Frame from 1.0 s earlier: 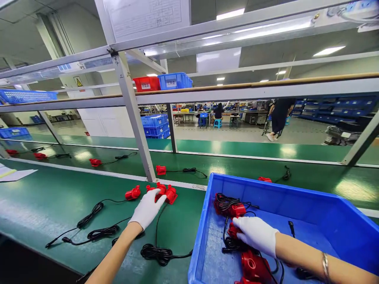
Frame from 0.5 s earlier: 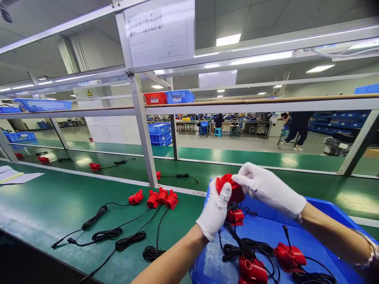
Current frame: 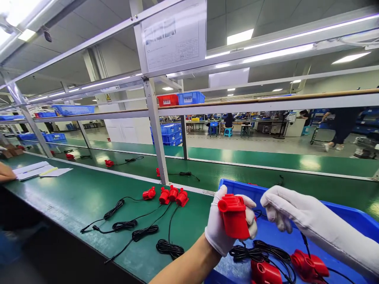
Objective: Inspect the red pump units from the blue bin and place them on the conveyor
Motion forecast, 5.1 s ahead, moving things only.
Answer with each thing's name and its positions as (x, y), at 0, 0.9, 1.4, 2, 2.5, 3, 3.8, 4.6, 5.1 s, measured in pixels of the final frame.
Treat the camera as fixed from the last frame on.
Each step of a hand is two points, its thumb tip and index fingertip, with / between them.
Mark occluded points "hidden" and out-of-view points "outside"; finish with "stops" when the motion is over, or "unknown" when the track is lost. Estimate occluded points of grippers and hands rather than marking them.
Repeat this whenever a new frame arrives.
red pump with black cable: (234, 215) (350, 137) (366, 189) (331, 192) stops
red pump with black cable: (247, 217) (247, 217) (247, 217) (247, 217) (246, 221) (281, 203) (283, 209) (319, 221) (340, 181)
left hand: (221, 185)/(251, 207) (238, 246)/(243, 227) unknown
right hand: (266, 197)/(267, 211) (359, 143)/(360, 151) (370, 186)/(376, 189) (274, 186)/(280, 191) (243, 213)/(248, 214) (281, 185)/(287, 204) (304, 212)/(303, 234) (327, 259)/(303, 239) (356, 192)/(326, 209)

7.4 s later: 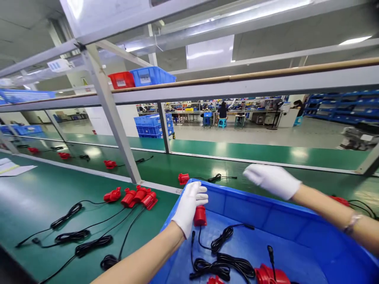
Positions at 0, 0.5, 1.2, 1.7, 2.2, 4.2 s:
red pump with black cable: (200, 215) (204, 215) (199, 227) (233, 253) (258, 255) hidden
left hand: (197, 183)/(201, 184) (194, 181)/(197, 180) (198, 188)/(222, 225) outside/(219, 243) (240, 243)/(240, 211) (222, 204)/(223, 214)

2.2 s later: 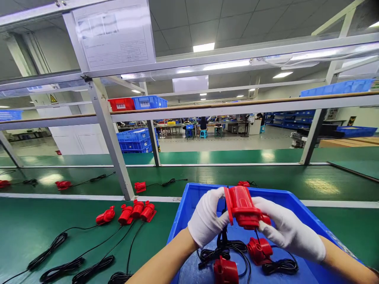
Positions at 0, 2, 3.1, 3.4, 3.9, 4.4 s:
red pump with black cable: (243, 207) hidden (251, 186) stops
red pump with black cable: (226, 271) hidden (219, 199) (213, 202) (212, 212) (239, 221)
left hand: (233, 213)/(230, 193) (217, 196)/(219, 205) (212, 187)/(218, 191) (203, 185)/(225, 201) (204, 187)/(233, 211) (241, 232)/(235, 215)

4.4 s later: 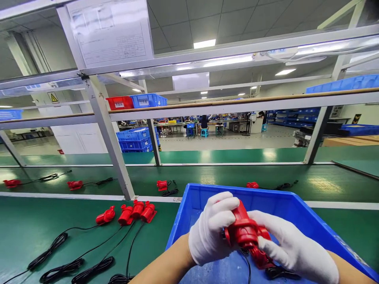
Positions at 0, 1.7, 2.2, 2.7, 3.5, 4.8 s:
red pump with black cable: (243, 229) hidden hidden (267, 193) stops
red pump with black cable: outside outside outside outside outside (223, 214)

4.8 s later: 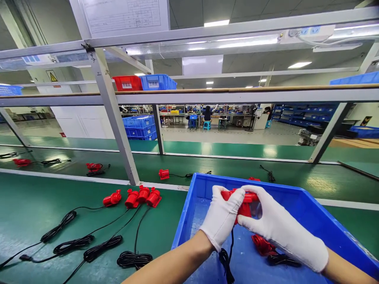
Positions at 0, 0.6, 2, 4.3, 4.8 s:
red pump with black cable: (242, 204) (240, 207) (139, 208) (154, 198) (154, 198)
red pump with black cable: (113, 199) (113, 199) (113, 199) hidden (204, 226)
left hand: (240, 187)/(229, 195) (229, 183)/(240, 191) (64, 283)/(84, 261) unknown
right hand: (238, 211)/(241, 192) (268, 195)/(254, 196) (143, 201)/(146, 199) unknown

